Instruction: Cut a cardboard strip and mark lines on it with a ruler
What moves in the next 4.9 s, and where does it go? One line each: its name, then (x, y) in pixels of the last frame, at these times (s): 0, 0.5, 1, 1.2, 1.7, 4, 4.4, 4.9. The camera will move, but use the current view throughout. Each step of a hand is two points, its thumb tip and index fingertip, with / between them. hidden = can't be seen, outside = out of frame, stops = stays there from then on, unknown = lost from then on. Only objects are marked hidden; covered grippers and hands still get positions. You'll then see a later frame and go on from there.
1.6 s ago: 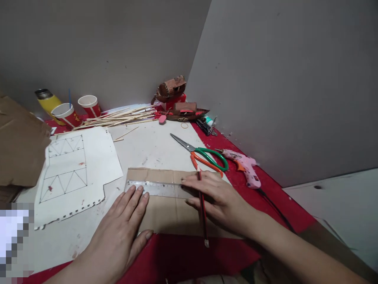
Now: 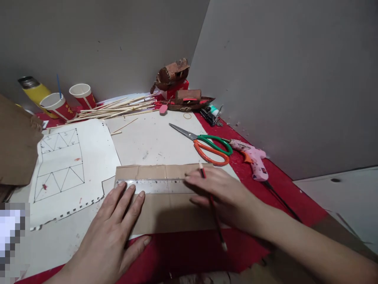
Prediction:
red and black pencil: (213, 207) (206, 204) (199, 181) (199, 180) (197, 181) (206, 197) stops
left hand: (146, 231)/(145, 194) (149, 235)/(144, 191) (149, 241)/(144, 195) (150, 240)/(145, 195) (150, 242)/(144, 196) (148, 245)/(142, 194) stops
right hand: (196, 190)/(184, 179) (194, 193)/(178, 187) (196, 194)/(182, 180) (198, 197)/(185, 179) (195, 194)/(180, 183) (194, 186)/(185, 182) stops

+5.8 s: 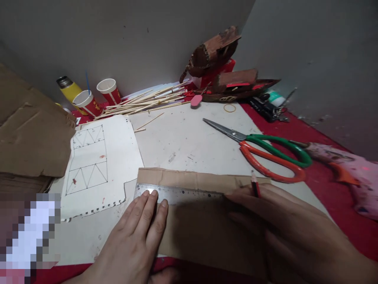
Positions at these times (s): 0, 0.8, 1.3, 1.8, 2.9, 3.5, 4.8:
red and black pencil: (260, 213) (262, 227) (258, 226) (270, 231) (273, 231) (376, 250) (166, 159)
left hand: (174, 267)/(167, 204) (175, 266)/(172, 205) (180, 266)/(171, 205) (182, 262)/(174, 206) (183, 266)/(176, 206) (184, 262)/(178, 207) (180, 273)/(177, 207)
right hand: (238, 209)/(226, 202) (238, 208)/(226, 198) (232, 207)/(224, 196) (240, 208)/(228, 193) (244, 204)/(230, 197) (278, 194)/(248, 171) (140, 175)/(146, 181)

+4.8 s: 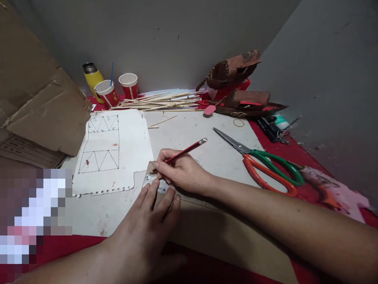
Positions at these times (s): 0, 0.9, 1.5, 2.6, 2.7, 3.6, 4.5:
clear plastic ruler: (184, 197) (184, 195) (186, 193) (189, 192) (189, 192) (191, 190) (192, 190)
red and black pencil: (181, 155) (175, 152) (178, 150) (201, 153) (202, 154) (221, 158) (247, 165)
left hand: (176, 257)/(180, 200) (177, 258)/(181, 199) (175, 246)/(180, 198) (180, 246)/(182, 197) (180, 246)/(182, 197) (185, 240)/(188, 193) (186, 236)/(189, 188)
right hand: (153, 165)/(159, 171) (154, 167)/(161, 170) (165, 167)/(172, 171) (187, 171)/(200, 177) (188, 172)/(202, 177) (206, 175)/(220, 183) (227, 181)/(244, 192)

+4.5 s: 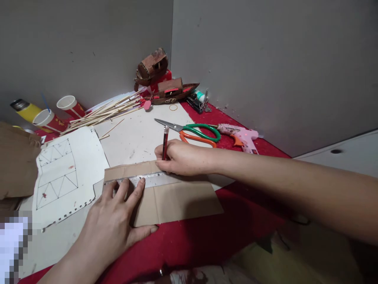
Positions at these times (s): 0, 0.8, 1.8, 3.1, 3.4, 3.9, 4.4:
clear plastic ruler: (146, 181) (145, 180) (141, 185) hidden (145, 142) (144, 198) (148, 144)
red and black pencil: (165, 147) (182, 144) (180, 196) hidden (192, 162) (223, 185) (192, 158)
brown cardboard strip: (161, 194) (161, 194) (158, 200) (144, 190) (131, 179) (123, 181) (141, 181)
left hand: (149, 221)/(142, 181) (150, 220)/(142, 181) (144, 225)/(138, 188) (117, 180)/(115, 164) (105, 177)/(103, 158) (105, 203)/(101, 176) (109, 178)/(105, 166)
right hand: (159, 164)/(166, 167) (175, 160)/(182, 165) (167, 194)/(158, 181) unknown

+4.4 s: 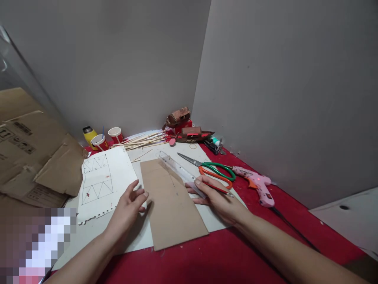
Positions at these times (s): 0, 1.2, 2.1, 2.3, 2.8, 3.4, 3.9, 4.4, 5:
clear plastic ruler: (178, 170) (167, 187) stops
red and black pencil: (216, 188) (209, 188) (208, 197) (208, 197) (208, 197) (207, 197) stops
brown cardboard strip: (169, 200) (173, 211) stops
left hand: (147, 190)/(139, 181) (172, 217)/(165, 191) (174, 221)/(170, 194) (175, 221)/(171, 194) (174, 219)/(170, 193) (175, 219)/(170, 192) stops
right hand: (194, 180)/(195, 187) (188, 185)/(190, 185) (197, 187)/(186, 185) (197, 187)/(186, 184) (199, 187)/(187, 185) (198, 186)/(186, 183) (199, 187)/(184, 183) stops

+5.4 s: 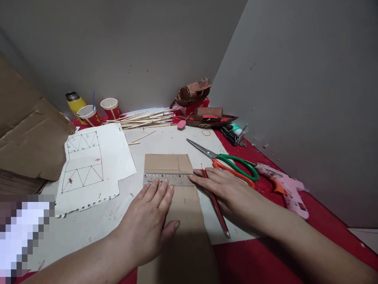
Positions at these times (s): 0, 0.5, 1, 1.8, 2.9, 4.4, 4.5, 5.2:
clear plastic ruler: (170, 180) (170, 179) (170, 179) (174, 181) (173, 206) (177, 208) stops
red and black pencil: (214, 201) (204, 199) (221, 199) (212, 202) (220, 228) (232, 228) (232, 230) hidden
left hand: (176, 223)/(173, 188) (176, 223)/(173, 188) (176, 222)/(173, 188) (163, 274)/(167, 228) (161, 263)/(163, 231) (163, 263)/(164, 227) stops
right hand: (209, 186)/(188, 178) (192, 187)/(180, 176) (191, 179)/(181, 174) (187, 191)/(179, 181) (193, 215)/(179, 207) (200, 212)/(195, 208) (200, 214)/(195, 209) unknown

